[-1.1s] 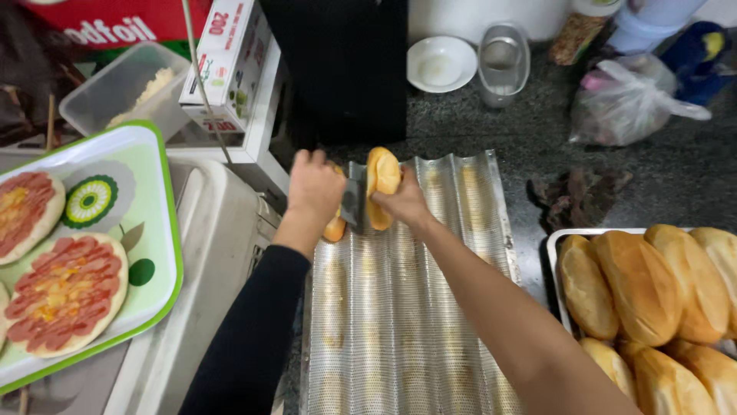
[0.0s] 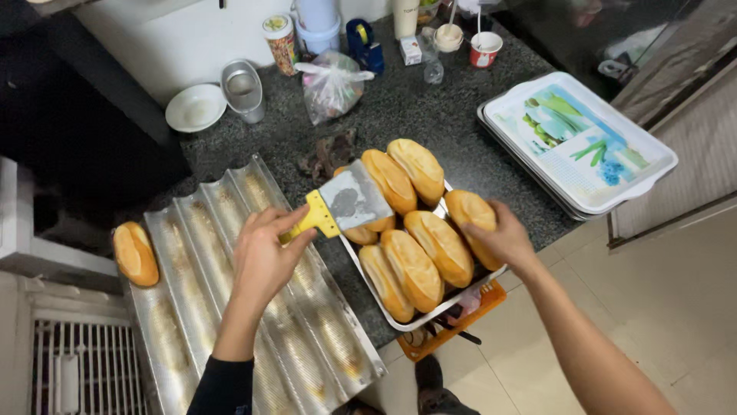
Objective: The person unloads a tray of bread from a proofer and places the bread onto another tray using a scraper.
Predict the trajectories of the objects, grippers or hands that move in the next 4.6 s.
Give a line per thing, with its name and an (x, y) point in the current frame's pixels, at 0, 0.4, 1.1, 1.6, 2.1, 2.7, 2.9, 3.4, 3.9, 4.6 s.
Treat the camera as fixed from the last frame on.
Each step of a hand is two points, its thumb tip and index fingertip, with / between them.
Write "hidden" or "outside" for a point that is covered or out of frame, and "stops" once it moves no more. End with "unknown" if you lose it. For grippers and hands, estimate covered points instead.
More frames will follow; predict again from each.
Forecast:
yellow-handled metal scraper: (340, 205) (330, 209) (103, 263) (49, 242) (41, 237) (235, 200) (288, 198) (336, 211) (502, 188) (588, 146)
golden bread roll: (473, 224) (490, 233) stops
golden bread roll: (136, 254) (136, 254) (136, 254) (126, 223) (139, 215) (385, 145) (424, 188) (436, 188) (421, 212) (410, 208)
left hand: (313, 232)/(305, 206) (306, 241)/(288, 219) (127, 292)/(109, 284) (87, 269)/(79, 256) (83, 267)/(75, 251) (244, 234)/(236, 216) (290, 228)/(279, 211) (334, 251)/(316, 235) (471, 240)/(447, 203) (410, 234)/(402, 173)
right hand: (464, 225)/(487, 201) (479, 196)/(498, 177) (201, 209)/(220, 182) (142, 250)/(164, 199) (153, 217)/(184, 187) (424, 177)/(408, 121) (456, 206)/(423, 163) (455, 182)/(431, 146) (478, 224)/(454, 212) (575, 177)/(588, 161)

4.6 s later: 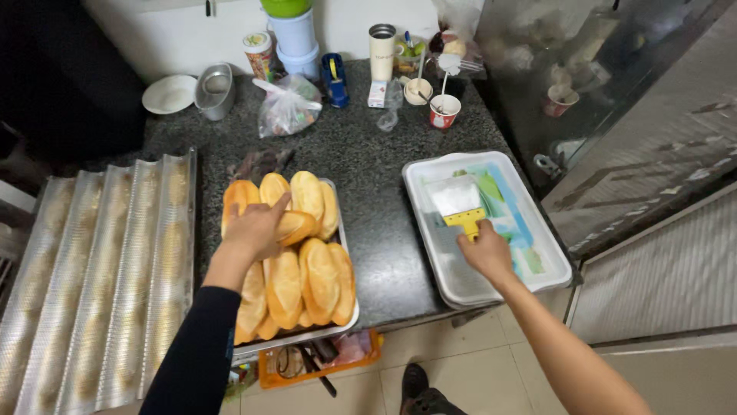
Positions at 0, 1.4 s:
yellow-handled metal scraper: (459, 206) (641, 244)
golden bread roll: (289, 227) outside
left hand: (279, 251)/(287, 193) outside
right hand: (462, 235)/(481, 222) outside

